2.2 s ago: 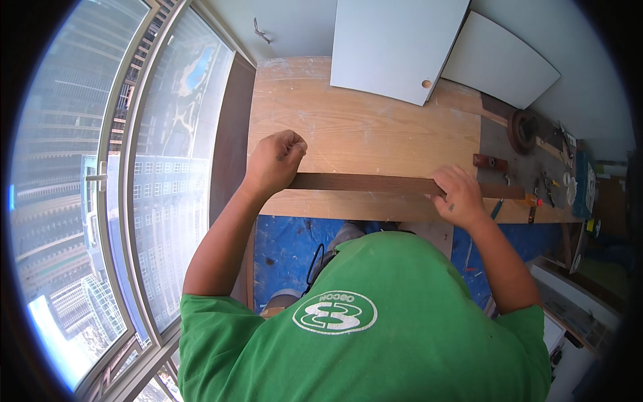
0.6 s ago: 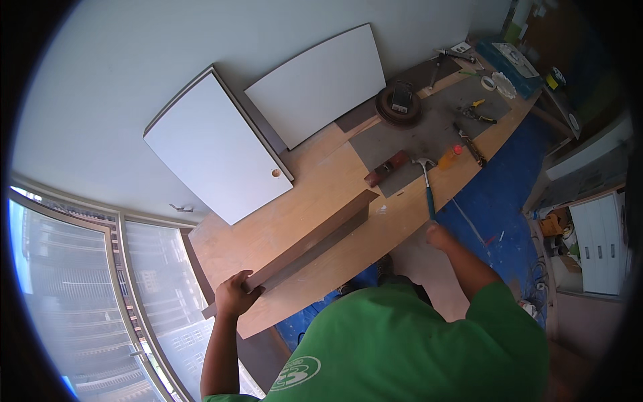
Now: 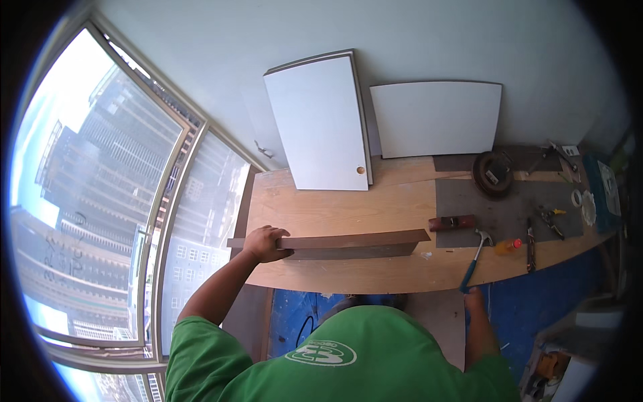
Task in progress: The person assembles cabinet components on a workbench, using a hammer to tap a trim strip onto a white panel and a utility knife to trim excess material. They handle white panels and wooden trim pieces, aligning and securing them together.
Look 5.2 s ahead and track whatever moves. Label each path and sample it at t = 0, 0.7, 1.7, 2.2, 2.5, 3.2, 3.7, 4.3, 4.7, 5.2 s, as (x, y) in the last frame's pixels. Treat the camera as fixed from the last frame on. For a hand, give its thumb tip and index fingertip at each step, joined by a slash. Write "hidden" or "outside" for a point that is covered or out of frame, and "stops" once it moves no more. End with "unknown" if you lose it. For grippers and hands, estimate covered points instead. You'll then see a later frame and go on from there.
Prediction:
white panel with brown edge trim: (337, 245) (341, 245) (345, 240) (355, 244) (359, 244) (351, 244) (352, 245) (356, 245) stops
claw hammer with teal grip: (473, 261) (477, 258) (494, 300) (479, 309) (478, 308) (476, 307) stops
right hand: (464, 289)/(468, 287) (470, 272)/(472, 273) (468, 291)/(470, 300) (454, 301)/(457, 309) (454, 296)/(458, 304) (454, 296)/(457, 302) (453, 298)/(455, 304) stops

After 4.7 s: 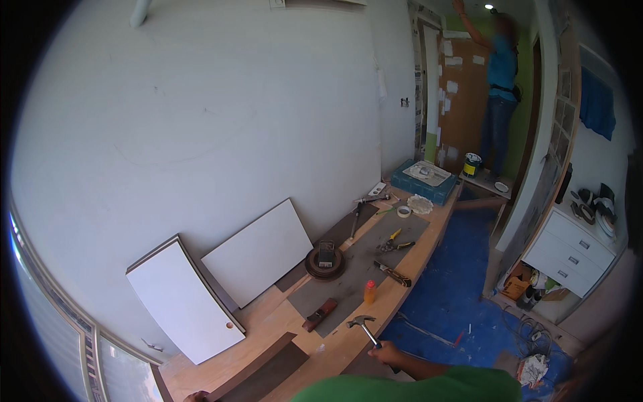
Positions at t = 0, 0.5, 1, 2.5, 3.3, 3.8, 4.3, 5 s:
white panel with brown edge trim: (259, 374) (262, 374) (259, 373) (245, 390) (246, 387) (248, 385) (252, 382) (264, 378)
claw hammer with teal grip: (374, 340) (374, 343) (370, 346) (314, 336) (318, 343) (315, 344) (358, 346) (329, 332)
left hand: outside/(208, 395) outside/(211, 398) outside/(212, 396) outside/(235, 398) stops
right hand: (366, 352)/(373, 353) (367, 356)/(374, 355) (362, 357)/(369, 356) (317, 342)/(331, 352) (320, 351)/(332, 359) (316, 351)/(326, 359) (357, 348)/(356, 359) (313, 331)/(319, 337)

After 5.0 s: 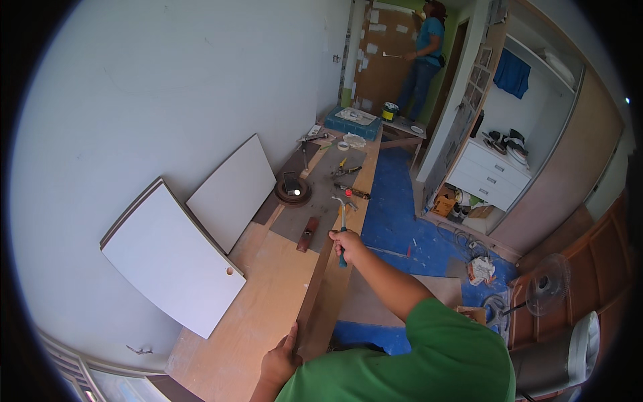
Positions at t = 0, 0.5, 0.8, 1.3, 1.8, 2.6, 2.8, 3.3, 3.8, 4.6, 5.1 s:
white panel with brown edge trim: (315, 286) (315, 289) (312, 294) (312, 293) (305, 302) (290, 326) (288, 336) (284, 339) (282, 338) (288, 329) (290, 325)
claw hammer with teal grip: (344, 227) (336, 235) (330, 242) (324, 256) (308, 291) (298, 293) (286, 325) (252, 395) outside (275, 343) (329, 225)
left hand: (299, 360)/(295, 325) (306, 354)/(293, 323) (303, 354)/(286, 332) (298, 355)/(287, 335) (284, 368)/(276, 348) (282, 383)/(269, 377) (281, 382)/(268, 376) (283, 382)/(269, 375) (279, 381)/(265, 373) (279, 382)/(267, 375) (276, 384)/(267, 378)
right hand: (329, 233)/(336, 236) (338, 238)/(344, 250) (332, 244)/(341, 253) (329, 261)/(338, 265) (314, 294)/(327, 296) (315, 291)/(330, 296) (309, 321)/(326, 323) (282, 389)/(295, 383) (269, 398)/(284, 393) (301, 339)/(319, 336) (336, 223)/(342, 234)

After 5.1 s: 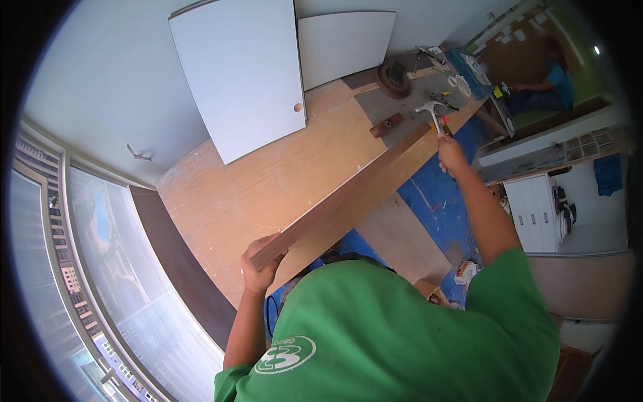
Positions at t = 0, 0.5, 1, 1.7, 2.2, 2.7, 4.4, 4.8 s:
white panel with brown edge trim: (342, 195) (351, 195) (318, 205) (307, 222) (310, 223) (334, 198) (307, 181) (306, 195)
claw hammer with teal grip: (439, 131) (432, 193) (420, 136) (367, 101) (347, 105) (357, 102) stops
left hand: (282, 251)/(277, 240) (277, 266)/(247, 255) (227, 272)/(226, 278) (215, 286)/(212, 295) (222, 286)/(219, 296) (233, 268)/(231, 280) (237, 245)/(225, 242) (238, 265)/(226, 264)
right hand: (438, 133)/(436, 147) (423, 193)/(423, 204) (409, 144)/(409, 146) (365, 111)/(365, 110) (349, 116)/(347, 113) (379, 143)/(381, 152) (382, 118)/(373, 119) (378, 148)/(369, 143)

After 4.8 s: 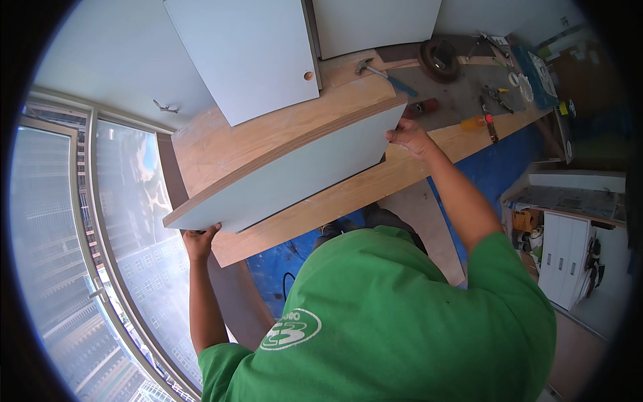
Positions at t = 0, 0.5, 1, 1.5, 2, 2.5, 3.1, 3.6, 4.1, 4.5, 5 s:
white panel with brown edge trim: (291, 171) (293, 189) (293, 202) (293, 204) (297, 200) (289, 190) (276, 208) (271, 207) (275, 209) (326, 183) (325, 178)
left hand: (218, 225)/(209, 220) (214, 237)/(206, 234) (220, 243)/(209, 238) (251, 256)/(241, 249) (295, 269)/(314, 245) (333, 206)/(329, 206) (351, 191)/(346, 175) (340, 185)/(342, 173) (340, 192)/(333, 178) (319, 195)/(309, 178) (330, 185)/(309, 175)
right hand: (385, 134)/(381, 126) (377, 162)/(375, 148) (377, 175)/(374, 151) (376, 173)/(376, 154) (383, 165)/(382, 149) (393, 156)/(393, 140) (423, 183)/(418, 176) (390, 204)/(393, 200) (378, 206)/(385, 206) (444, 202)/(445, 202) (479, 137)/(481, 137)

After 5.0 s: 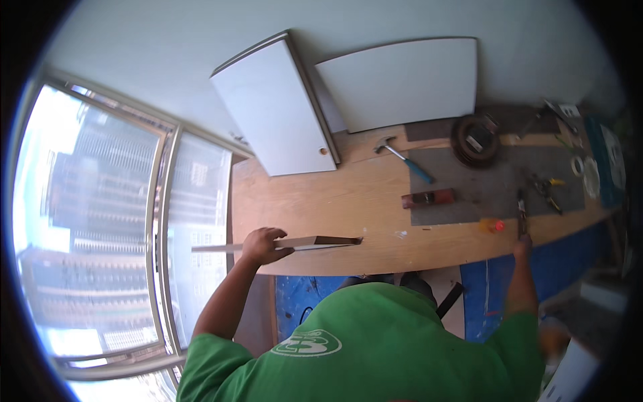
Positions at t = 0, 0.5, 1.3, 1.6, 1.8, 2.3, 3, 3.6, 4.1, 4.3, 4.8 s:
white panel with brown edge trim: (291, 244) (283, 243) (278, 245) (281, 246) (278, 246) (268, 250) (289, 256) (287, 255) (280, 260) (278, 268) (275, 265)
black and orange utility knife: (522, 216) (523, 218) (529, 266) (523, 278) (511, 283) (461, 329) (373, 369) (311, 283) (290, 251) (294, 251) (293, 258)
left hand: (291, 251)/(282, 238) (292, 250)/(284, 236) (296, 251)/(286, 236) (297, 253)/(288, 239) (298, 255)/(292, 242) (292, 259)/(310, 241) (294, 253)/(306, 236) (277, 245)/(279, 232) (276, 247)/(278, 229) (266, 255)/(264, 237) (254, 318)/(274, 306)
right hand: (515, 237)/(520, 237) (521, 221)/(524, 222) (530, 246)/(531, 249) (524, 262)/(525, 266) (516, 271)/(518, 275) (484, 319)/(475, 320) (380, 350)/(378, 354) (313, 279)/(327, 267) (296, 258)/(306, 235) (297, 258)/(309, 232) (298, 262)/(312, 234)

